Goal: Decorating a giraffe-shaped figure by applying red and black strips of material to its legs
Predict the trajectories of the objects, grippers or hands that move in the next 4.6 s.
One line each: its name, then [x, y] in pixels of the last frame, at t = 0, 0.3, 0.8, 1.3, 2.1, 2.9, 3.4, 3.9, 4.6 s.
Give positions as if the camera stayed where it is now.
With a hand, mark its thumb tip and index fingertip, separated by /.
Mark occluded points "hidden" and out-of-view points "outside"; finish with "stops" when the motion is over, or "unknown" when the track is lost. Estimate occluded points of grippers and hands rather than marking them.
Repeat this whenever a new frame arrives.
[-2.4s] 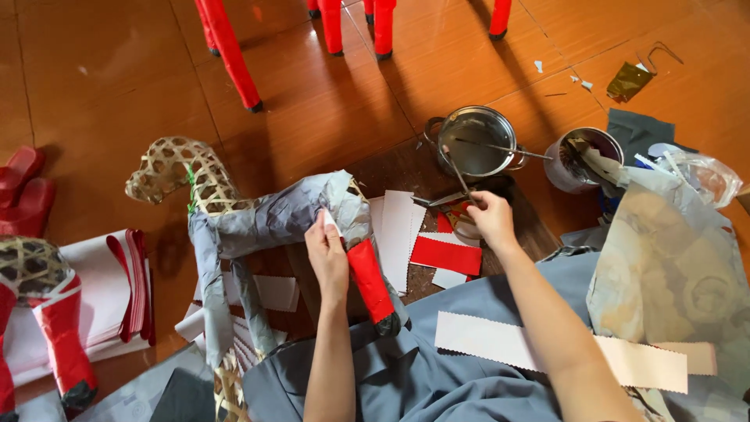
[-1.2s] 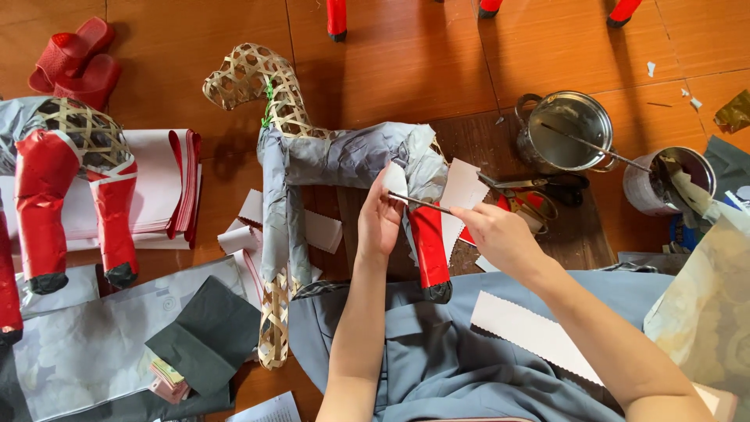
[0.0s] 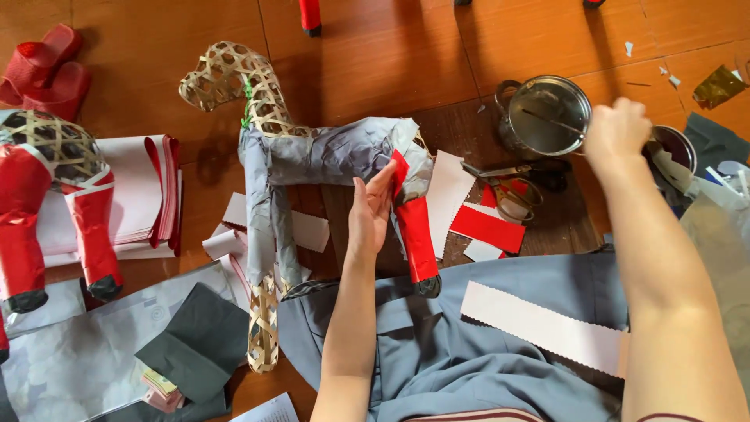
woven giraffe figure with grey paper body: [316, 156] [316, 156] [318, 159] [319, 157] [316, 157] [306, 155] [354, 86] [353, 95] [353, 95]
thin glue stick: [553, 123] [582, 141] stops
small red paper piece: [398, 171] [401, 169] [399, 178] [399, 180] [397, 178] [441, 78] stops
black paper sheet: hidden hidden hidden hidden hidden hidden hidden outside [743, 167]
left hand: [355, 179]/[392, 165] [350, 181]/[389, 163] [420, 208]/[403, 198] [411, 210]/[403, 203] [419, 212]/[385, 193] [231, 323]/[227, 309] [324, 235]/[309, 222] [409, 268]/[406, 267] [461, 254]/[455, 256]
right hand: [590, 130]/[594, 123] [413, 167]/[427, 165] [404, 167]/[417, 175] [408, 167]/[426, 161] [383, 154]/[412, 123] [399, 270]/[397, 231] [519, 195]/[509, 178] [718, 149]/[705, 151] [681, 166]/[679, 171]

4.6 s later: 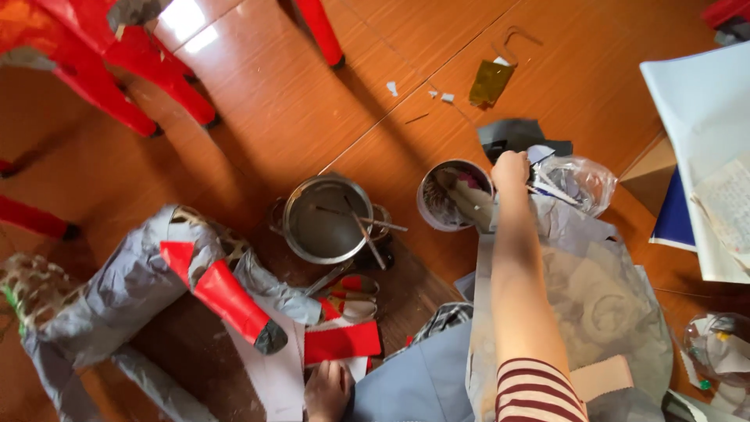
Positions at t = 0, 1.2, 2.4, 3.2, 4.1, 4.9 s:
woven giraffe figure with grey paper body: [108, 311] [108, 311] [108, 311] [108, 311] [122, 318] [130, 350]
black paper sheet: [511, 137] [336, 412] outside outside outside outside
black paper sheet: [548, 147] [460, 201] stops
left hand: [344, 369]/[340, 374] outside/[295, 405] outside outside outside outside
right hand: [501, 166]/[505, 169] outside/[338, 413] outside outside outside outside

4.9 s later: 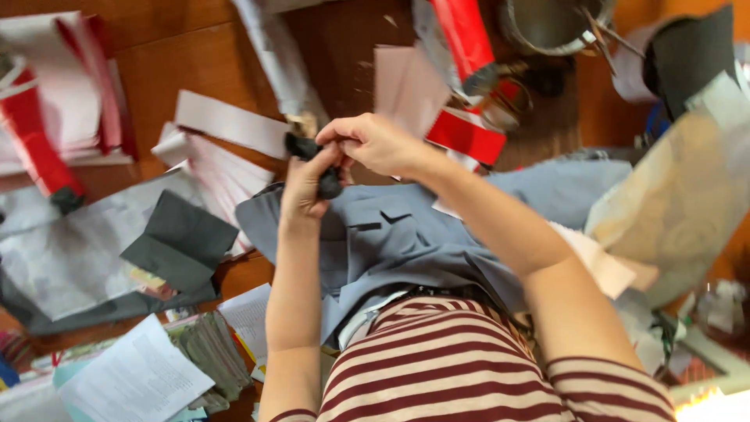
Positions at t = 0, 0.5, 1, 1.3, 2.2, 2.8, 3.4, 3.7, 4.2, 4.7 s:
woven giraffe figure with grey paper body: [322, 4] outside outside outside outside outside outside outside outside outside
black paper sheet: [319, 166] [323, 162] [336, 162] [330, 164] [328, 167] [325, 163] [328, 173] [331, 173] [337, 172] [340, 172]
long red strip with white back: [574, 249] [574, 249] [574, 249] [574, 249] [574, 249] [525, 234] [642, 121] [609, 118] [577, 130] [478, 228]
long red strip with white back: [639, 275] [639, 275] [639, 275] [639, 275] hidden hidden [581, 179] [553, 189] stops
left hand: [342, 145]/[333, 148] [342, 144]/[338, 147] [347, 144]/[343, 149] [347, 145]/[342, 148] [350, 145]/[341, 144] [349, 151]/[336, 149] [354, 160]/[341, 152] [356, 152]/[338, 153] [357, 148]/[346, 148] [302, 139]/[326, 147]
right hand: [346, 147]/[317, 145] [502, 251]/[504, 258] [533, 361]/[538, 350] [538, 366]/[547, 369] [499, 203]/[497, 180] [477, 187]/[484, 190] outside outside [569, 1]/outside [362, 148]/[339, 133]

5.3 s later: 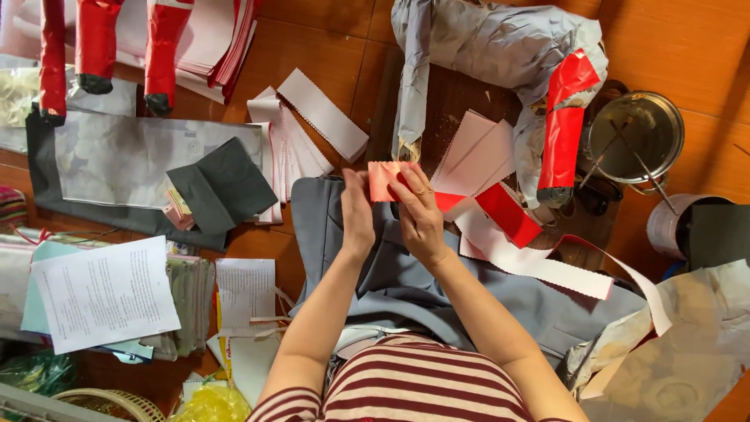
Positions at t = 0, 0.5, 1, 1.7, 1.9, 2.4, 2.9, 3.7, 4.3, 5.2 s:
long red strip with white back: [480, 229] [477, 215] [489, 204] [494, 197] [494, 199] [468, 206] [413, 29] [476, 118] [323, 88] [474, 127]
left hand: [352, 164]/[384, 181] [391, 171]/[388, 176] [387, 169]/[380, 164] [433, 186]/[411, 168] [426, 186]/[410, 171] [422, 171]/[390, 144] [471, 103]/[489, 78] [428, 167]/[408, 150] [370, 65]/[346, 32] [422, 138]/[397, 122]
right hand: [403, 198]/[391, 182] [446, 186]/[418, 206] [434, 189]/[439, 182] [441, 188]/[432, 204] [437, 178]/[429, 171] [397, 153]/[398, 155] [396, 178]/[411, 155] [429, 141]/[423, 142] [394, 130]/[411, 109] [440, 138]/[428, 161]

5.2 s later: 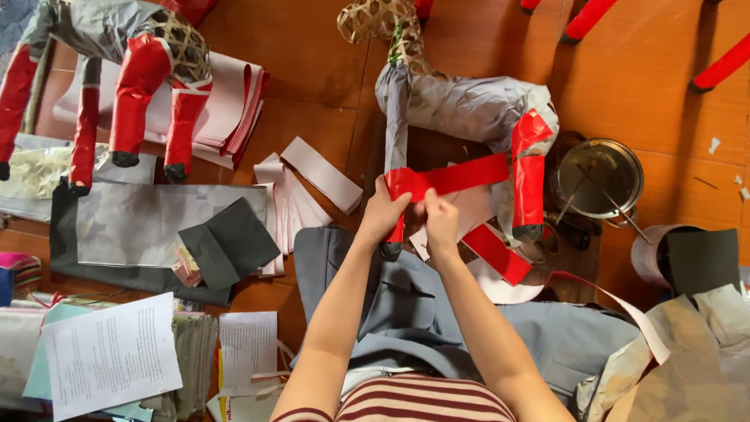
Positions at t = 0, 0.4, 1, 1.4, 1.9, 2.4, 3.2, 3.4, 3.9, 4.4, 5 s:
woven giraffe figure with grey paper body: [448, 107] [453, 113] [446, 107] [466, 103] [449, 104] [446, 104] [449, 100] [450, 104] [450, 100] [449, 107] [455, 105]
long red strip with white back: [451, 178] [444, 183] [365, 165] [437, 120] [420, 162] [381, 154] [403, 160] [396, 183] [399, 189] stops
left hand: [408, 190]/[385, 177] [415, 197]/[391, 179] [374, 161]/[338, 133] [423, 157]/[430, 103] [406, 174]/[384, 157] [378, 128]/[355, 93] [412, 151]/[384, 131] [409, 159]/[386, 139] [406, 144]/[365, 129] [380, 138]/[384, 136] [389, 131]/[386, 134]
right hand: [423, 189]/[415, 209] [394, 168]/[393, 173] [385, 164]/[387, 165] [407, 173]/[410, 171] [417, 174]/[410, 185] [388, 133]/[384, 143] [421, 153]/[432, 156] [410, 142]/[410, 143] [382, 137]/[407, 117] [466, 148]/[477, 125] [576, 222]/[579, 214]

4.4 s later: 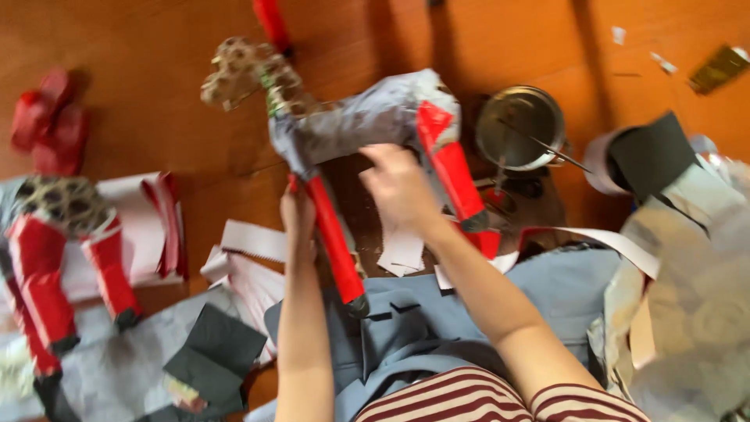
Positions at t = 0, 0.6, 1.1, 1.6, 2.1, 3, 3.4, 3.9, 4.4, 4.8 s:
woven giraffe figure with grey paper body: [346, 127] [347, 127] [344, 128] [341, 131] [339, 133] [337, 131] [333, 136] [328, 136] [327, 134] [252, 94]
thin glue stick: [502, 170] [504, 160] [484, 169] [437, 185] [315, 229] [459, 130] [501, 158] [515, 168] stops
long red strip with white back: [333, 234] [338, 236] [330, 240] [327, 242] [323, 245] [326, 248] [314, 257] [297, 249] [293, 251] [282, 220]
left hand: [297, 189]/[300, 184] [297, 184]/[298, 186] [286, 175]/[290, 171] [283, 185]/[286, 174] [264, 198]/[285, 177] [332, 186]/[292, 167] [311, 194]/[299, 148] [298, 168]/[313, 166] [313, 178]/[266, 160] [277, 240]/[293, 236]
right hand: [367, 176]/[366, 150] [511, 182]/[512, 171] [489, 202]/[481, 197] [447, 194]/[434, 182] [346, 251]/[327, 236] [471, 182]/[466, 160] [509, 175]/[513, 160] [301, 281]/[321, 246] [308, 280]/[319, 240] [324, 305]/[311, 238]

